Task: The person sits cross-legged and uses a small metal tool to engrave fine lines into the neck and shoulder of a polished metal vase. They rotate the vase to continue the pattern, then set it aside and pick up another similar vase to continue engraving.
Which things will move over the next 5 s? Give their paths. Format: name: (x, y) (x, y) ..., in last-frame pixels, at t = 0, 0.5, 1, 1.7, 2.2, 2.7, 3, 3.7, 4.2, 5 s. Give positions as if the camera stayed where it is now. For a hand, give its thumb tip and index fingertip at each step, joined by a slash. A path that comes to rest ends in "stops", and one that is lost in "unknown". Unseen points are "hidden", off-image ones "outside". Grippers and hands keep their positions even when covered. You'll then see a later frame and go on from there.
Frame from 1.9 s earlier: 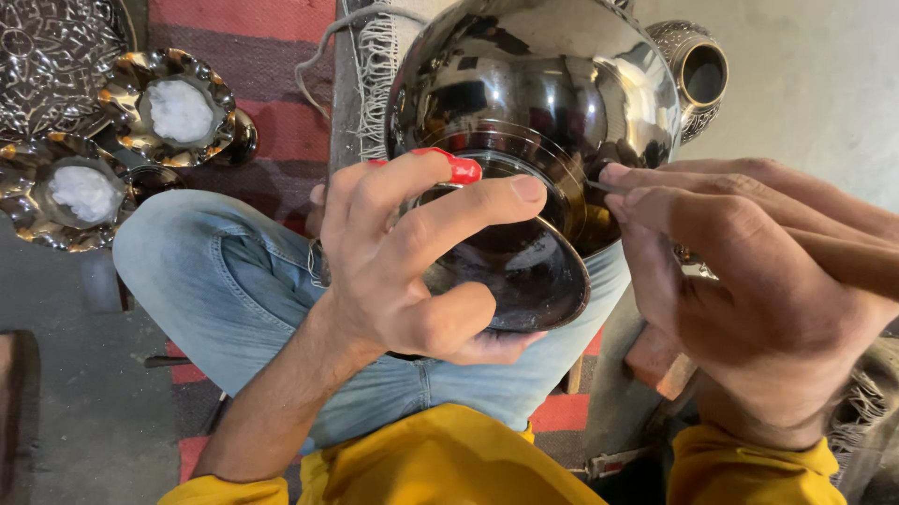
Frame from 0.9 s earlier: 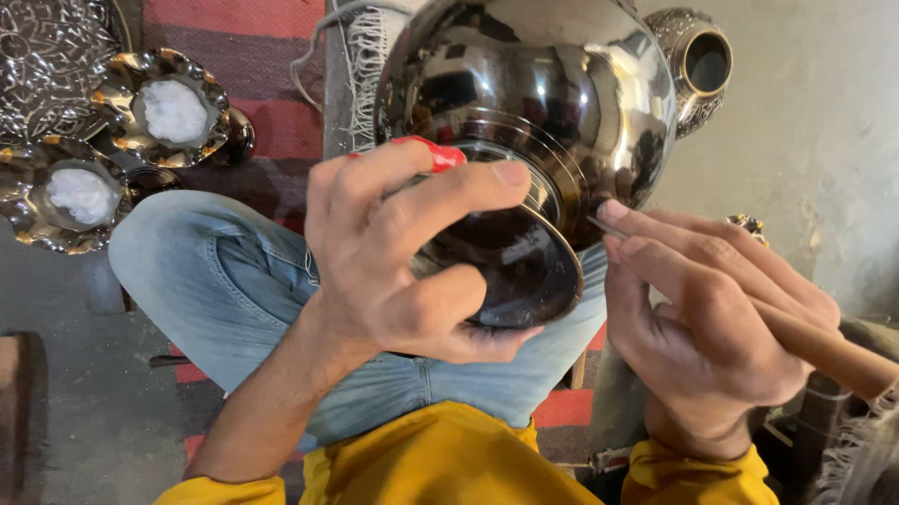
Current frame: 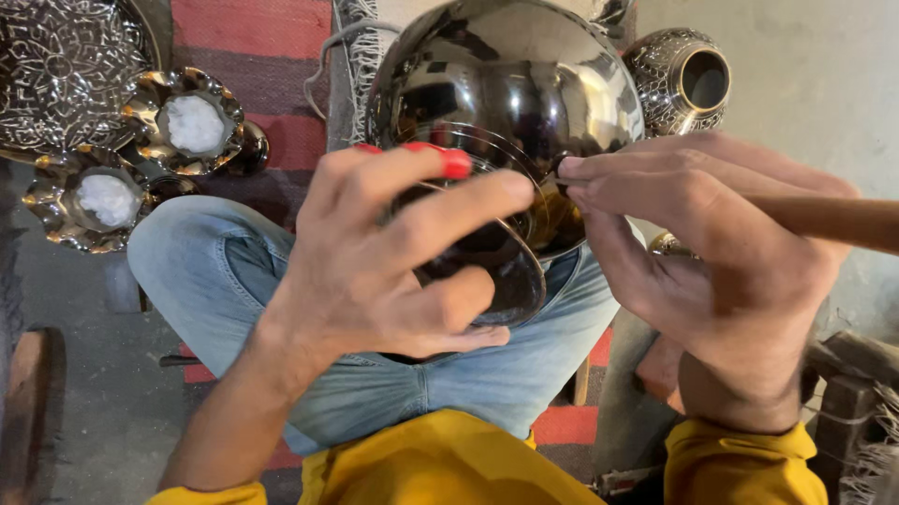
polished dark metal vase: (499, 126) (496, 122) (495, 125) (494, 128) (495, 132) (497, 124) (498, 125) (502, 122) (504, 118) (492, 175)
wooden-handled engraving tool: (751, 210) (733, 211) (751, 228) (750, 269) (732, 298) (715, 307) (706, 312) (677, 317) (664, 320) (612, 321)
left hand: (524, 321)/(461, 276) (509, 306)/(436, 297) (524, 298)/(439, 294) (522, 293)/(431, 290) (515, 287)/(425, 291) (520, 286)/(453, 275) (511, 283)/(456, 269) (512, 280)/(459, 258) (502, 281)/(460, 252) (504, 372)/(391, 263)
right hand: (594, 190)/(600, 194) (583, 169)/(588, 175) (598, 189)/(609, 207) (602, 210)/(619, 227) (602, 209)/(621, 242) (602, 210)/(621, 241) (600, 216)/(617, 244) (603, 226)/(610, 250) (601, 232)/(605, 250) (581, 275)/(611, 294)

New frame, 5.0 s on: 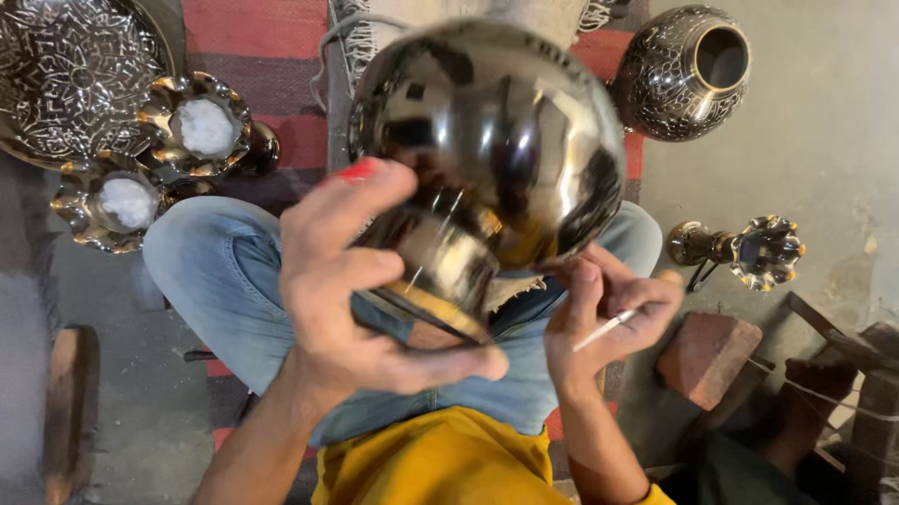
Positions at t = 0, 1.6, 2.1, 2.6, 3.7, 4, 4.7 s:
polished dark metal vase: (478, 166) hidden hidden (74, 413) stops
polished round metal vase: hidden outside outside outside (503, 129) (501, 152) (501, 223)
wooden-handled engraving tool: (627, 314) (595, 231) outside outside (670, 225) (676, 314) (642, 254)
right hand: (593, 267)/(625, 286) (574, 182)/(485, 149) outside outside (533, 257)/(606, 181) (590, 257)/(651, 307) (605, 242)/(633, 242)

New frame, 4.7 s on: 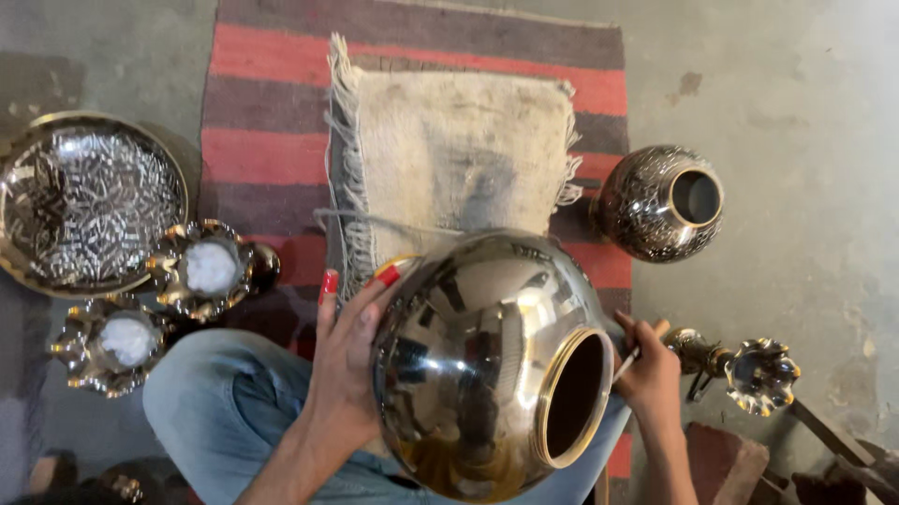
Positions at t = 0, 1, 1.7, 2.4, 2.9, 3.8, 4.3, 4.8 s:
polished round metal vase: (492, 365) (489, 292) (494, 290) stops
wooden-handled engraving tool: (639, 351) (629, 315) (655, 326) (659, 340) (662, 343) (665, 354) (672, 355) (660, 353)
left hand: (433, 381)/(369, 306) (452, 317)/(367, 273) (458, 316)/(378, 282) (456, 301)/(393, 221) (456, 302)/(388, 226) (448, 322)/(416, 186) (464, 321)/(391, 232) (456, 326)/(372, 225)
right hand: (601, 337)/(629, 338) (579, 314)/(596, 305) (580, 308)/(600, 312) (574, 330)/(593, 332) (574, 332)/(590, 340) (581, 363)/(592, 369) (581, 359)/(591, 360) (580, 360)/(585, 353)

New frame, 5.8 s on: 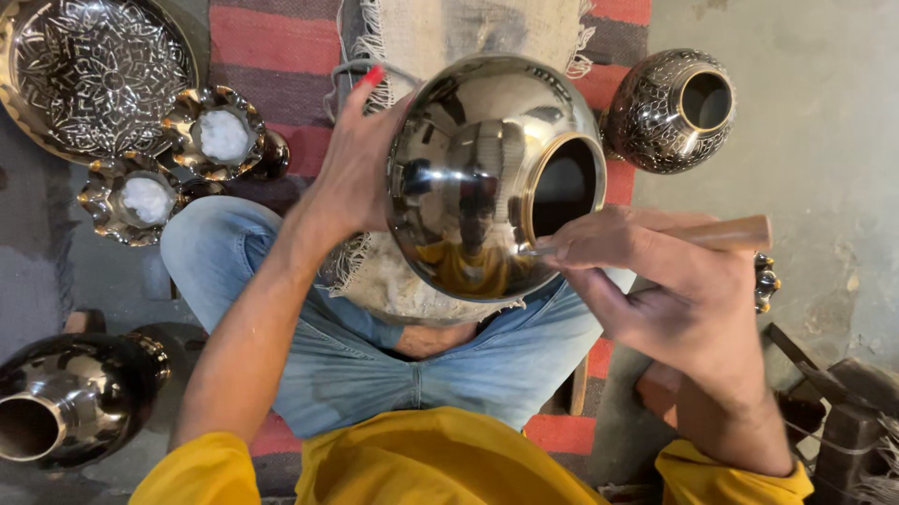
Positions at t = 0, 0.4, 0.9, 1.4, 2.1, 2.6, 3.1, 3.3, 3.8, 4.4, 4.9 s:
polished round metal vase: (493, 178) (490, 177) (488, 172) (486, 167) (480, 172) (477, 171) (481, 169) (485, 168) (486, 167) (497, 163) (505, 158)
wooden-handled engraving tool: (646, 241) (648, 245) (656, 243) (663, 244) (661, 249) (658, 249) (664, 245) (666, 243) (670, 241) (638, 197) (658, 193)
left hand: (441, 207)/(430, 76) (459, 225)/(379, 107) (447, 222)/(394, 66) (440, 206)/(420, 57) (422, 218)/(433, 96) (422, 207)/(409, 77) (432, 192)/(389, 89) (435, 217)/(425, 68) (436, 204)/(435, 99) (446, 198)/(357, 113) (447, 180)/(392, 72)
right hand: (571, 254)/(569, 250) (571, 255)/(569, 251) (565, 264)/(568, 254) (570, 271)/(564, 255) (565, 277)/(562, 262) (558, 278)/(554, 262) (554, 269)/(556, 258) (558, 268)/(562, 258) (563, 268)/(569, 262) (568, 215)/(589, 205) (578, 214)/(596, 207)

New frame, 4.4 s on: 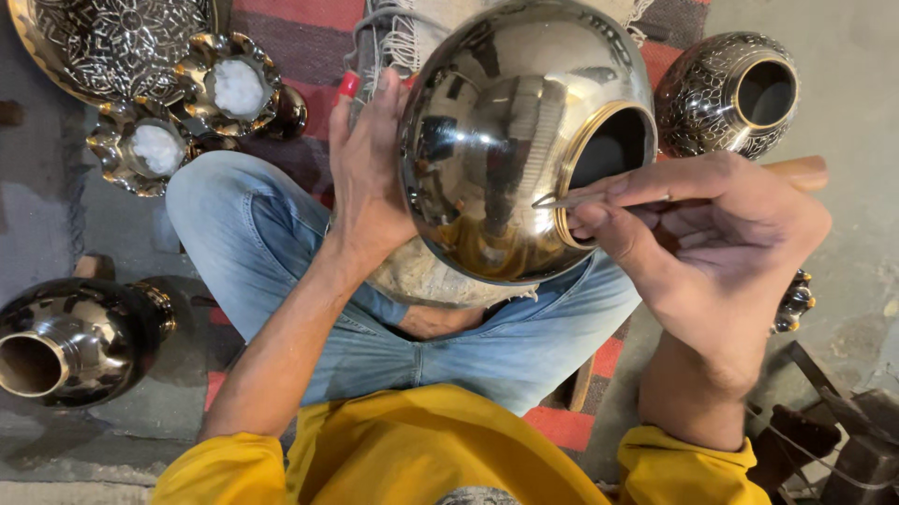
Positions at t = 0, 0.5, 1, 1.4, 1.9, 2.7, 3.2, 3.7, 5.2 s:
wooden-handled engraving tool: (681, 188) (706, 185) (712, 189) (710, 203) (705, 209) (709, 208) (705, 204) (715, 184) (708, 189)
left hand: (466, 176)/(380, 73) (469, 156)/(421, 30) (490, 193)/(395, 49) (464, 194)/(461, 19) (471, 167)/(420, 18) (445, 217)/(468, 19) (464, 176)/(423, 25) (495, 186)/(407, 45) (468, 164)/(413, 29)
right hand: (599, 202)/(624, 193) (610, 202)/(632, 195) (614, 200)/(635, 197) (624, 232)/(632, 214) (623, 252)/(614, 229) (609, 243)/(612, 228) (609, 237)/(608, 221) (621, 211)/(627, 191) (614, 226)/(611, 215)

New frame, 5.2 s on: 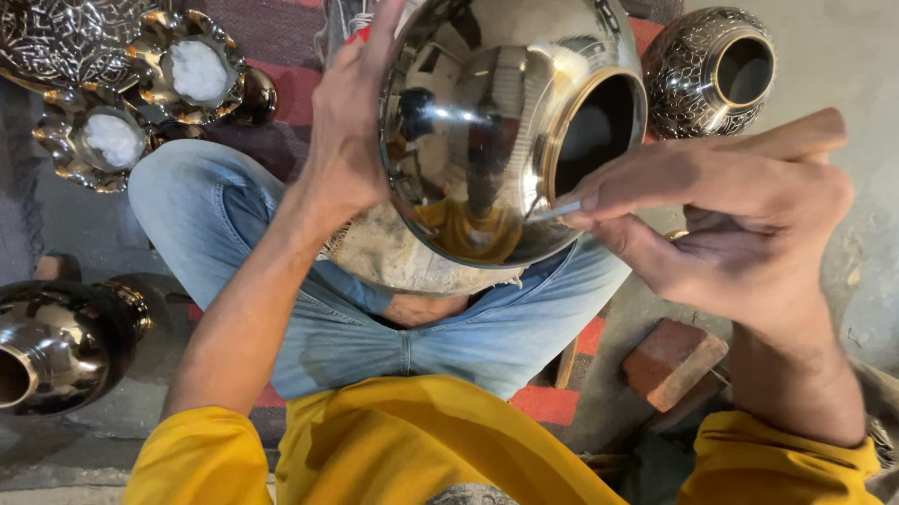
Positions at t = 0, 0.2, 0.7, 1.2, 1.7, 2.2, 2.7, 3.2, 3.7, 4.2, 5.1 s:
polished round metal vase: (511, 121) (509, 121) (501, 125) (499, 121) (497, 123) (499, 114) (499, 119) (498, 122) (494, 123) (494, 116) (442, 127)
wooden-handled engraving tool: (691, 170) (687, 175) (682, 178) (678, 170) (676, 168) (679, 171) (682, 174) (684, 167) (679, 147) (671, 167) (676, 230)
left hand: (449, 147)/(386, 3) (449, 165)/outside (443, 153)/outside (452, 159)/(383, 28) (446, 153)/(403, 37) (436, 184)/(431, 5) (428, 150)/outside (439, 128)/outside (425, 166)/outside (436, 156)/outside (404, 282)/(296, 103)
right hand: (599, 209)/(596, 198) (595, 216)/(592, 210) (589, 225)/(585, 218) (581, 216)/(580, 210) (580, 216)/(584, 207) (584, 219)/(587, 214) (594, 220)/(587, 217) (593, 224)/(585, 211) (572, 199)/(574, 187) (592, 208)/(595, 203) (645, 182)/(644, 205)

